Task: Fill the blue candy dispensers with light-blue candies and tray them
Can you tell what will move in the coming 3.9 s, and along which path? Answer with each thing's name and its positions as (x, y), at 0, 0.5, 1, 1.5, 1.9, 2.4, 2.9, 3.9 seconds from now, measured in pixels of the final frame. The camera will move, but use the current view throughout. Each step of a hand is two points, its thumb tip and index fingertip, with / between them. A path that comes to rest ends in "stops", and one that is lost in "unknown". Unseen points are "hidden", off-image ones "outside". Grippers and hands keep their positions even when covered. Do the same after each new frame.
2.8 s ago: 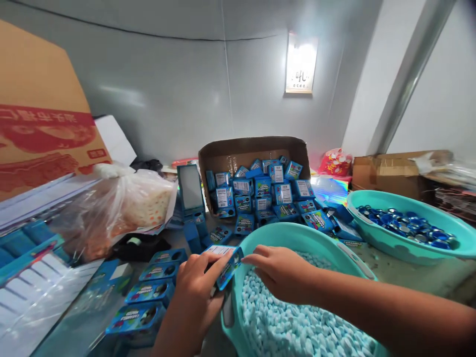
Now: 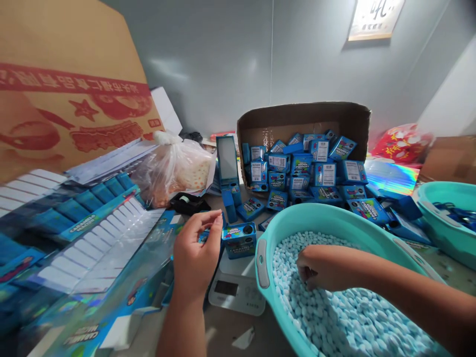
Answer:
blue candy dispenser: (239, 240) (245, 232) (191, 284) (195, 271) (185, 274) stops
blue candy dispenser: hidden hidden hidden hidden hidden hidden (293, 169) (293, 211)
left hand: (221, 219)/(220, 214) (260, 231)/(253, 222) (198, 273)/(196, 270) (202, 271)/(207, 262) (168, 268)/(165, 252) (167, 262)/(170, 257) (164, 274)/(153, 273) (315, 220)/(291, 207)
right hand: (314, 286)/(309, 290) (314, 289)/(305, 288) (315, 290)/(308, 288) (316, 293)/(311, 297) (301, 201)/(300, 200) (289, 196)/(296, 194) (301, 187)/(295, 171) (288, 263)/(276, 268)

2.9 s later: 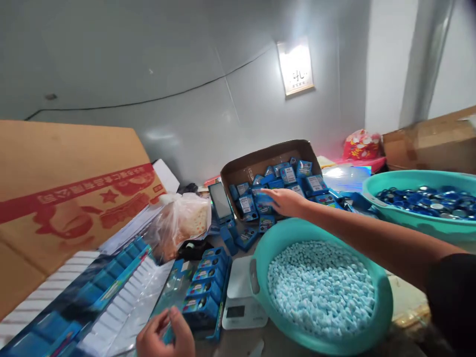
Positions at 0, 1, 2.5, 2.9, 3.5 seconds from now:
blue candy dispenser: (263, 198) (271, 229) (287, 251) stops
handful of light-blue candies: hidden hidden (292, 223) (288, 227) (284, 232)
left hand: (185, 304)/(177, 307) (283, 231)/(272, 226) (295, 273)/(286, 246) (298, 274)/(289, 243) (298, 270)/(291, 239)
right hand: (272, 210)/(265, 199) (279, 273)/(275, 282) (287, 210)/(283, 212) (282, 208)/(282, 211) (279, 208)/(284, 217)

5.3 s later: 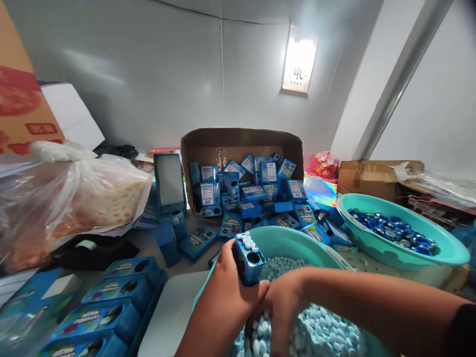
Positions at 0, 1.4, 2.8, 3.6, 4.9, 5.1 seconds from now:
blue candy dispenser: (248, 260) (266, 282) (263, 293) (250, 275) stops
handful of light-blue candies: (260, 332) (270, 248) (261, 276) (249, 261) (244, 258) (243, 259)
left hand: (262, 279)/(235, 240) (275, 316)/(266, 253) (269, 312)/(262, 251) (260, 289)/(248, 251) (257, 288)/(247, 254) (257, 287)/(246, 257)
right hand: outside/(243, 324) (257, 235)/(262, 237) (255, 239)/(264, 247) (248, 245)/(249, 247) (242, 268)/(246, 266) (242, 268)/(248, 265)

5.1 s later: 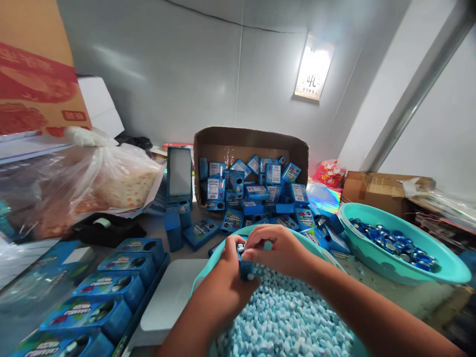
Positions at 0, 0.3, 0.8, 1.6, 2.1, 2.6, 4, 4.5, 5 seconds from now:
blue candy dispenser: (245, 263) (247, 263) (251, 266) (256, 258) (253, 254) (226, 232) (166, 289) stops
left hand: (252, 275)/(244, 247) (254, 276)/(244, 248) (256, 279)/(250, 247) (269, 277)/(262, 243) (265, 262)/(260, 231) (246, 238)/(218, 212) (107, 233)/(83, 223) (276, 322)/(277, 302) (254, 299)/(252, 287)
right hand: (240, 255)/(245, 254) (249, 240)/(247, 246) (246, 253)/(248, 245) (255, 222)/(258, 229) (254, 219)/(249, 223) (253, 267)/(249, 266) (265, 318)/(255, 305) unknown

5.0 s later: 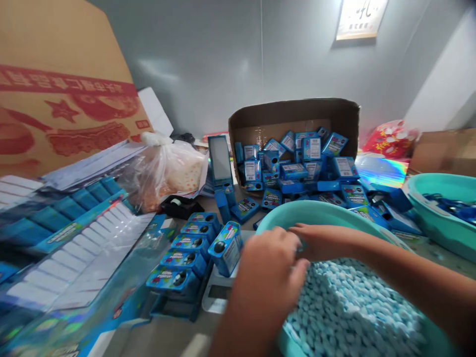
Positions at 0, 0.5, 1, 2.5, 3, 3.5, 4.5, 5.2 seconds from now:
blue candy dispenser: (226, 248) (226, 228) (281, 221) (287, 232) (260, 210) (227, 240) (227, 246) (227, 246)
left hand: (302, 263)/(298, 254) (237, 228)/(220, 225) (289, 229)/(277, 220) (288, 241)/(287, 228) (263, 211)/(251, 202) (228, 237)/(211, 227) (217, 221)/(212, 225) (216, 221)/(203, 215)

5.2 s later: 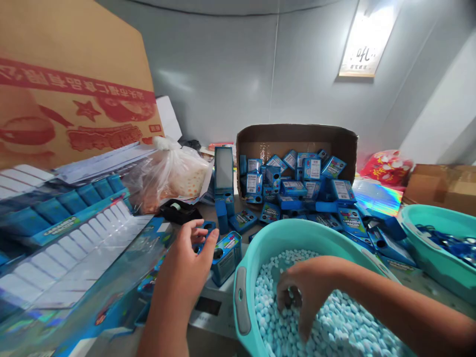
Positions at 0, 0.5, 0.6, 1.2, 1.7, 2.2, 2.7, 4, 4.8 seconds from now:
blue candy dispenser: (225, 258) (227, 254) (228, 242) (296, 280) (283, 271) (282, 268) (282, 265) (280, 259) (277, 259)
few light-blue candies: hidden hidden hidden (288, 233) (282, 250) (284, 246) hidden hidden hidden
left hand: (218, 230)/(205, 223) (224, 256)/(215, 222) (229, 243)/(212, 215) (294, 288)/(290, 247) (285, 269)/(283, 245) (287, 270)/(279, 240) (286, 265)/(269, 229) (277, 256)/(260, 245) (273, 255)/(259, 253)
right hand: (310, 343)/(283, 315) (317, 352)/(296, 325) (312, 343)/(296, 321) (287, 240)/(288, 237) (284, 259)/(282, 249) (290, 258)/(279, 244) (294, 251)/(284, 238) (287, 216)/(281, 227) (297, 338)/(288, 312)

